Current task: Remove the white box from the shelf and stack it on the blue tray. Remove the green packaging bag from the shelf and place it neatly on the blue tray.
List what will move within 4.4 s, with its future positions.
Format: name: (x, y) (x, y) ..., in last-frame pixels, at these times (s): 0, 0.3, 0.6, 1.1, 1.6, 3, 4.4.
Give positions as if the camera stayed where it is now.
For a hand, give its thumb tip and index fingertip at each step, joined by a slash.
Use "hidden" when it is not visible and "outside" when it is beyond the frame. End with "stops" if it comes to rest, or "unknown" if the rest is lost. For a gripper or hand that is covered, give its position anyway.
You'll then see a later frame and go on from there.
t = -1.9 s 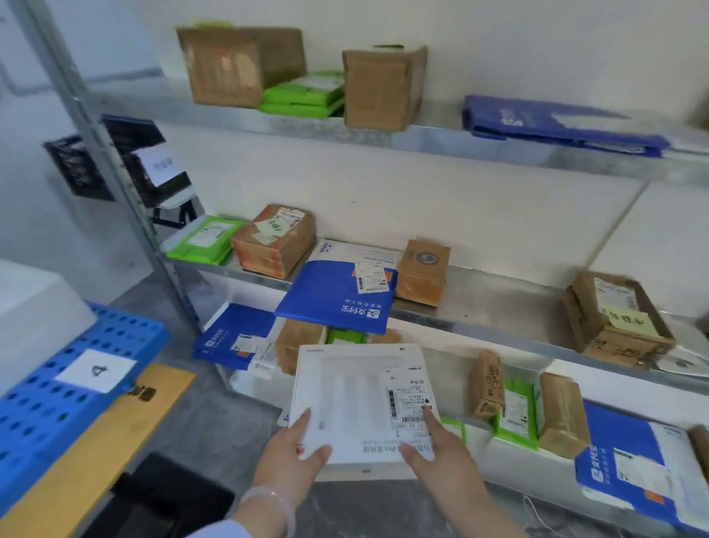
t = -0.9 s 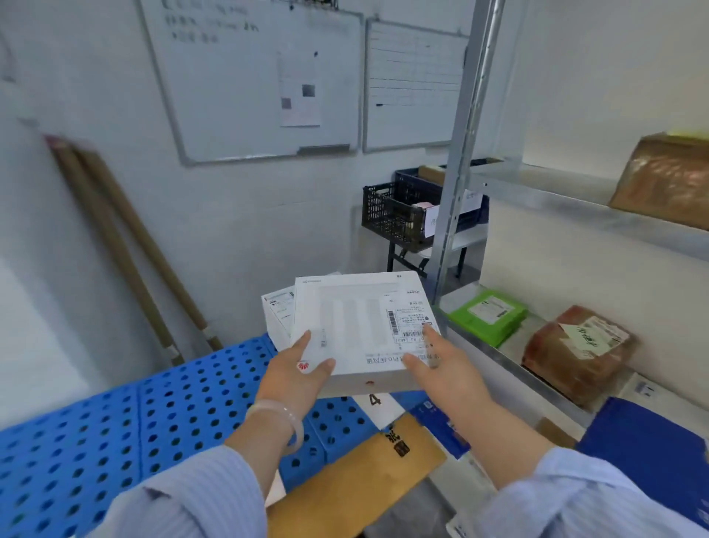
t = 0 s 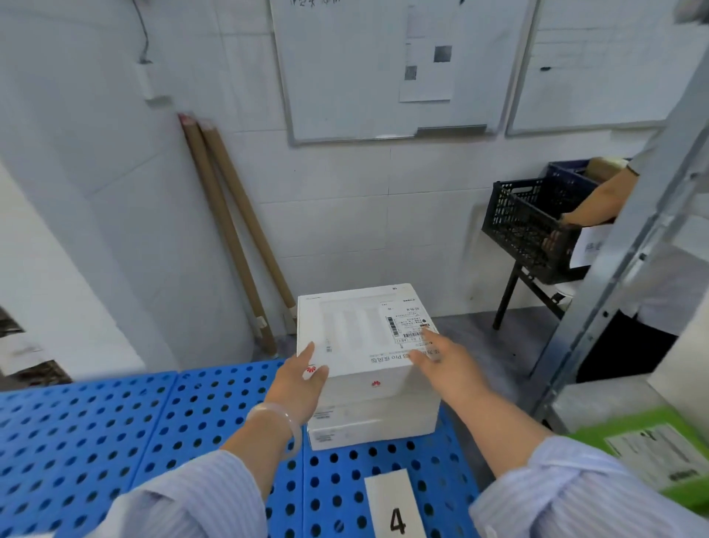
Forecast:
left hand: (323, 361)/(311, 337) (323, 362)/(312, 337) (326, 365)/(312, 338) (478, 337)/(479, 264) outside unknown
right hand: (410, 349)/(422, 325) (411, 349)/(422, 327) (408, 352)/(423, 326) (505, 364)/(563, 290) unknown

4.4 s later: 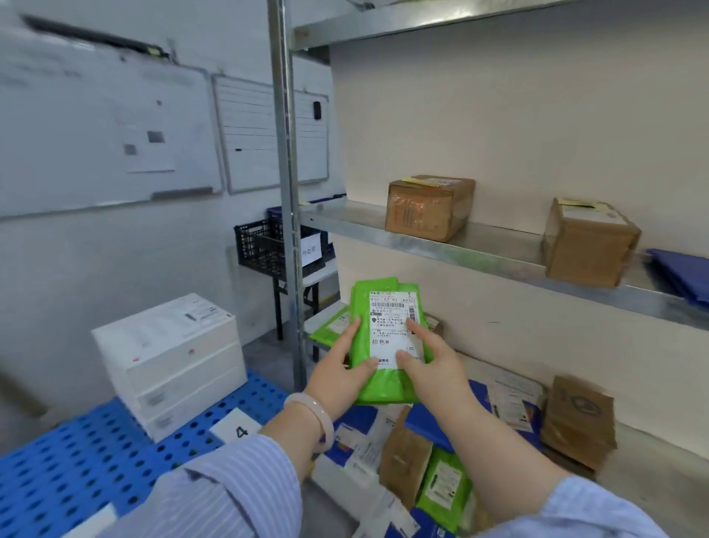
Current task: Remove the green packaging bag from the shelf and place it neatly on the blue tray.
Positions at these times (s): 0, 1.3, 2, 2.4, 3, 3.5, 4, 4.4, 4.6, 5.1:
green packaging bag: (387, 338) outside outside outside outside stops
left hand: (375, 357)/(359, 314) outside outside outside (179, 434)/(186, 375) (510, 394)/(516, 312) outside outside outside outside
right hand: (400, 350)/(406, 316) outside outside outside (163, 455)/(202, 385) (500, 432)/(550, 349) outside unknown

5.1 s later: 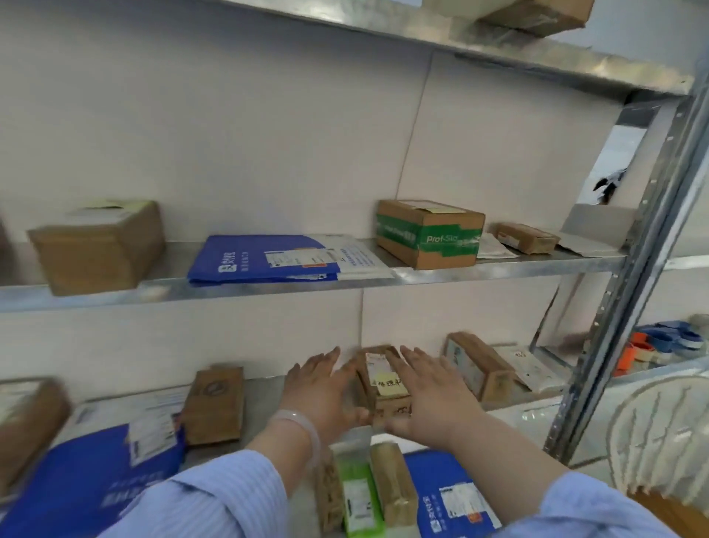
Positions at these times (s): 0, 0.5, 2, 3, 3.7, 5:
left hand: (367, 403)/(358, 346) (159, 475)/(146, 405) outside outside outside unknown
right hand: (377, 417)/(388, 345) (164, 486)/(184, 387) outside outside outside unknown

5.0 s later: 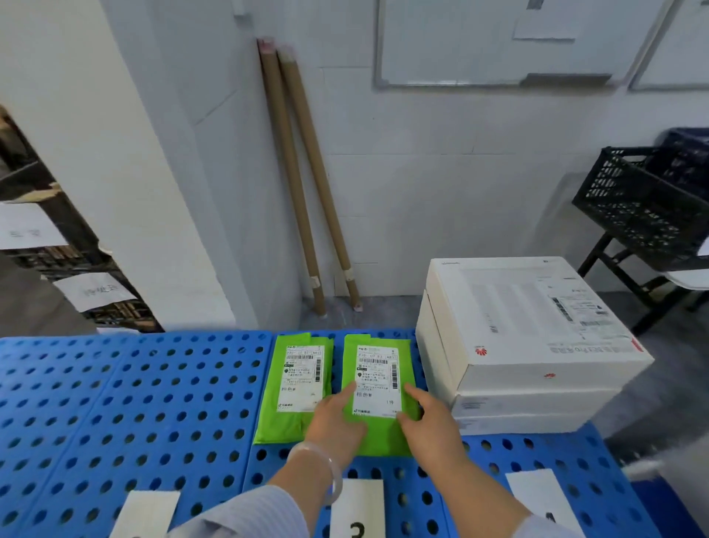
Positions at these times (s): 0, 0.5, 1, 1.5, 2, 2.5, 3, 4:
left hand: (357, 426)/(351, 376) (367, 422)/(357, 377) (402, 462)/(408, 395) outside unknown
right hand: (402, 413)/(405, 379) (396, 410)/(386, 378) (408, 484)/(438, 415) outside unknown

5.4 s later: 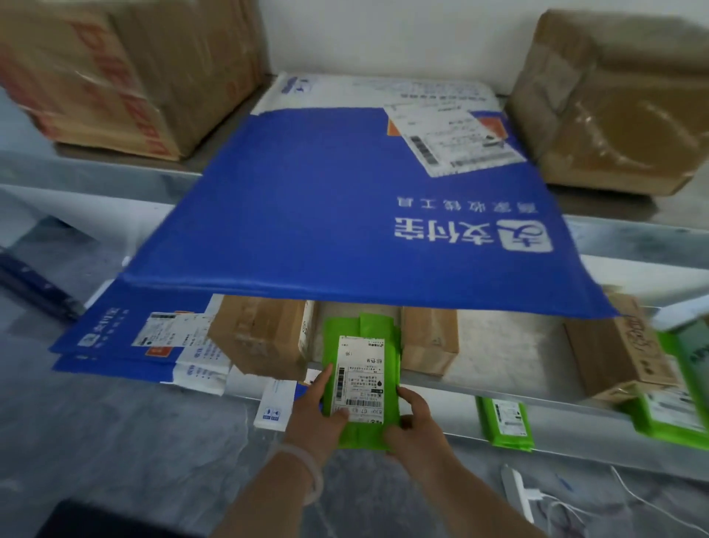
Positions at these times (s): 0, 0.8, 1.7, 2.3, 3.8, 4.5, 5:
green packaging bag: (361, 380) outside hidden hidden hidden hidden hidden

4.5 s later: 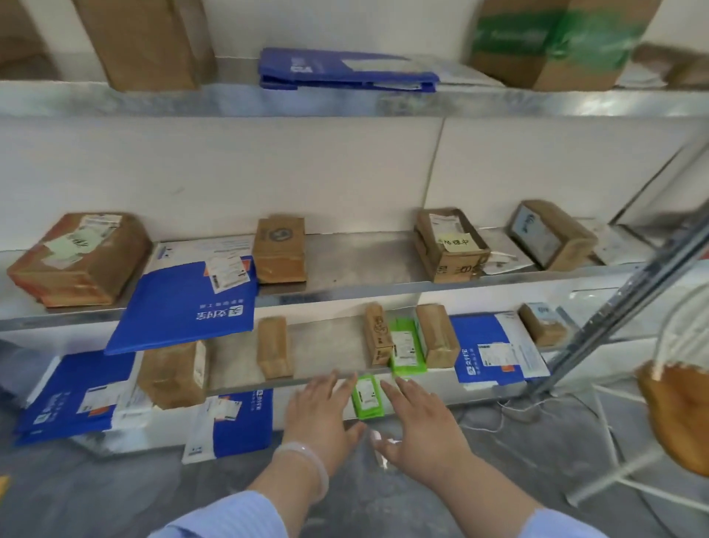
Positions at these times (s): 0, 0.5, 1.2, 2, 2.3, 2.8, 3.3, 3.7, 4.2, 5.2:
green packaging bag: (405, 346) (405, 346) (405, 346) (406, 359) (408, 365) (396, 355) (180, 426) outside hidden outside
left hand: (366, 415)/(356, 363) (400, 377)/(396, 347) (403, 370)/(398, 355) (403, 376)/(401, 360) (402, 387)/(401, 361) (391, 383)/(379, 348) (181, 481)/(145, 432) outside unknown
right hand: (370, 434)/(382, 375) (409, 376)/(416, 349) (417, 367)/(422, 358) (420, 370)/(420, 359) (421, 381)/(423, 362) (414, 373)/(410, 342) (223, 447)/(202, 394) outside outside outside

